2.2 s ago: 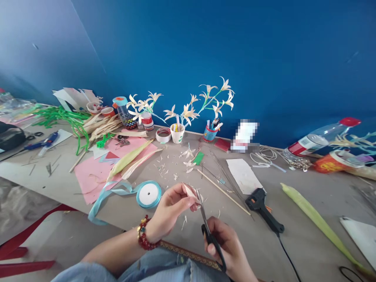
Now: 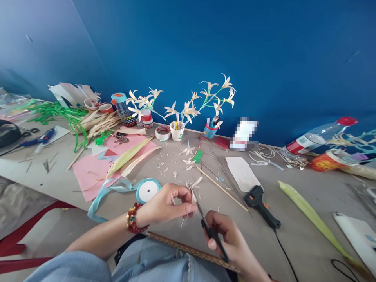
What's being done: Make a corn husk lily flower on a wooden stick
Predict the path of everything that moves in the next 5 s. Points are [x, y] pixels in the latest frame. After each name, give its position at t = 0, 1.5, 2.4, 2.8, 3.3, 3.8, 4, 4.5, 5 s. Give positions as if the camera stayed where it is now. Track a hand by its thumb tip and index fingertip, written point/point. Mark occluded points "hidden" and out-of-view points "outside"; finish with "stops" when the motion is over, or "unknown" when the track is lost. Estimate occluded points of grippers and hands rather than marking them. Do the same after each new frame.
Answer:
black-handled scissors: [207, 224] [205, 213] [210, 214] [213, 223] stops
small corn husk petal: [193, 199] [192, 205] [198, 204] [200, 209] [201, 215] [199, 210] stops
left hand: [197, 206]/[191, 214] [193, 208]/[189, 216] [197, 206]/[195, 215] [199, 210]/[195, 220] [200, 217]/[197, 226] [200, 212]/[196, 223] [200, 209]/[197, 218] [200, 207]/[196, 209] [201, 209]/[196, 209]
right hand: [208, 243]/[213, 237] [200, 223]/[207, 226] [213, 209]/[216, 214] [209, 199]/[211, 209] [208, 206]/[210, 216] [203, 212]/[206, 217] [203, 211]/[207, 219] [205, 205]/[209, 210] [204, 206]/[208, 211]

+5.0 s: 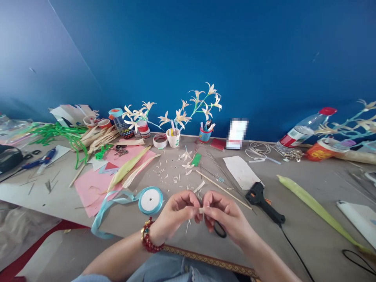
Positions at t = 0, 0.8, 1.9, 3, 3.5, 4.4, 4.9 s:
small corn husk petal: [201, 210] [196, 200] [200, 201] [200, 181] [199, 176] [190, 176] [196, 176]
left hand: [200, 209]/[197, 211] [189, 200]/[192, 204] [196, 203]/[202, 206] [193, 179]/[198, 178] [191, 173]/[196, 169] [189, 174]/[191, 178] [191, 174]/[193, 179]
right hand: [204, 206]/[209, 211] [197, 210]/[198, 205] [206, 206]/[206, 215] [208, 182]/[207, 189] [207, 177]/[206, 181] [212, 170]/[210, 175] [201, 174]/[200, 178]

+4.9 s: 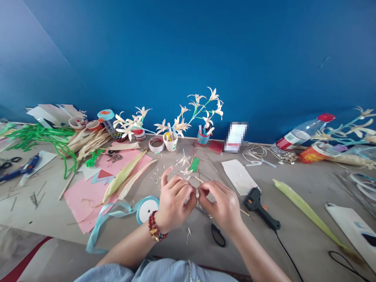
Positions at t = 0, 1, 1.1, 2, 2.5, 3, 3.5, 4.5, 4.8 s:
small corn husk petal: [197, 192] [198, 188] [197, 189] [195, 188] [196, 200] [199, 194] stops
left hand: [192, 191]/[194, 196] [190, 188]/[191, 194] [190, 189]/[191, 195] [190, 188]/[190, 193] [195, 200]/[195, 204] [199, 191]/[196, 193] [194, 188]/[195, 193] [197, 196]/[195, 199] [192, 191]/[192, 195]
right hand: [202, 189]/[201, 194] [201, 189]/[200, 187] [202, 187]/[201, 192] [206, 194]/[199, 184] [200, 198]/[201, 201] [202, 186]/[206, 193] [205, 185]/[210, 193] [199, 192]/[205, 199] [204, 191]/[207, 194]

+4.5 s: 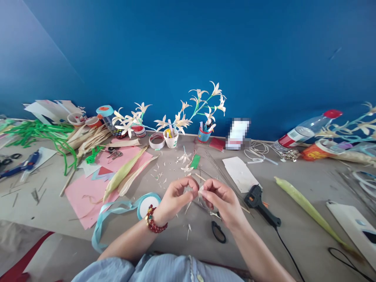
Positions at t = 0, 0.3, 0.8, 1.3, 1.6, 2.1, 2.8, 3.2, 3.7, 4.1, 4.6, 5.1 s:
small corn husk petal: [200, 190] [200, 192] [200, 192] [201, 191] [194, 190] [197, 194] [198, 196] [197, 193] [195, 192] [193, 189] [207, 196] [205, 201]
left hand: [198, 193]/[196, 197] [193, 189]/[193, 192] [195, 193]/[193, 196] [199, 194]/[196, 197] [194, 189]/[192, 193] [196, 191]/[194, 193] [195, 191]/[190, 194] [193, 188]/[187, 193] [190, 186]/[186, 191] [196, 194]/[194, 194] [190, 190]/[191, 196] [193, 190]/[191, 198]
right hand: [200, 189]/[205, 196] [205, 188]/[208, 192] [205, 188]/[210, 193] [203, 190]/[208, 194] [208, 185]/[208, 190] [199, 195]/[203, 202] [199, 196]/[202, 200] [208, 195]/[209, 197] [206, 195]/[205, 197] [199, 193]/[204, 201] [211, 195]/[215, 199] [207, 202]/[212, 202]

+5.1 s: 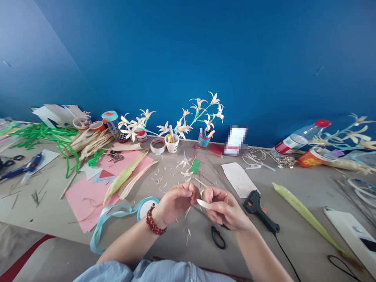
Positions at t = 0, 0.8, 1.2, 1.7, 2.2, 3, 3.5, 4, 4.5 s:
small corn husk petal: [204, 204] [195, 193] [196, 195] [197, 197] [200, 201] [200, 205] [183, 168] [186, 173] [186, 175]
left hand: [193, 192]/[191, 200] [199, 195]/[194, 198] [199, 197]/[195, 199] [200, 199]/[196, 202] [200, 199]/[197, 202] [197, 199]/[193, 204] [182, 168]/[182, 170] [180, 173]/[181, 174] [195, 216]/[187, 207]
right hand: [206, 204]/[211, 204] [202, 198]/[205, 205] [205, 195]/[206, 201] [202, 198]/[205, 204] [206, 198]/[209, 204] [207, 204]/[212, 209] [217, 212]/[218, 218] [212, 225]/[211, 215] [216, 221]/[211, 216]

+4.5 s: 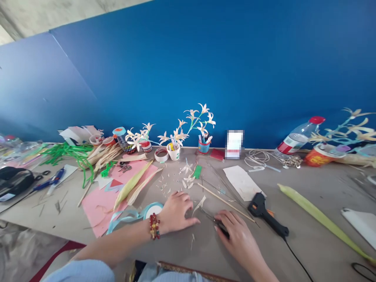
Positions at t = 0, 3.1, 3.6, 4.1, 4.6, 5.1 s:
pale green corn husk: [132, 184] [132, 184] [132, 184] [129, 181] [104, 180] [140, 181]
left hand: [197, 219]/[190, 211] [105, 216]/[109, 212] [82, 216]/[83, 218] [130, 183]/[125, 184] [114, 194]/[106, 185] [147, 209]/[140, 191]
right hand: [219, 225]/[214, 220] [219, 221]/[221, 213] [217, 214]/[218, 211] [216, 214]/[217, 214] [136, 206]/[134, 204] [155, 200]/[154, 203]

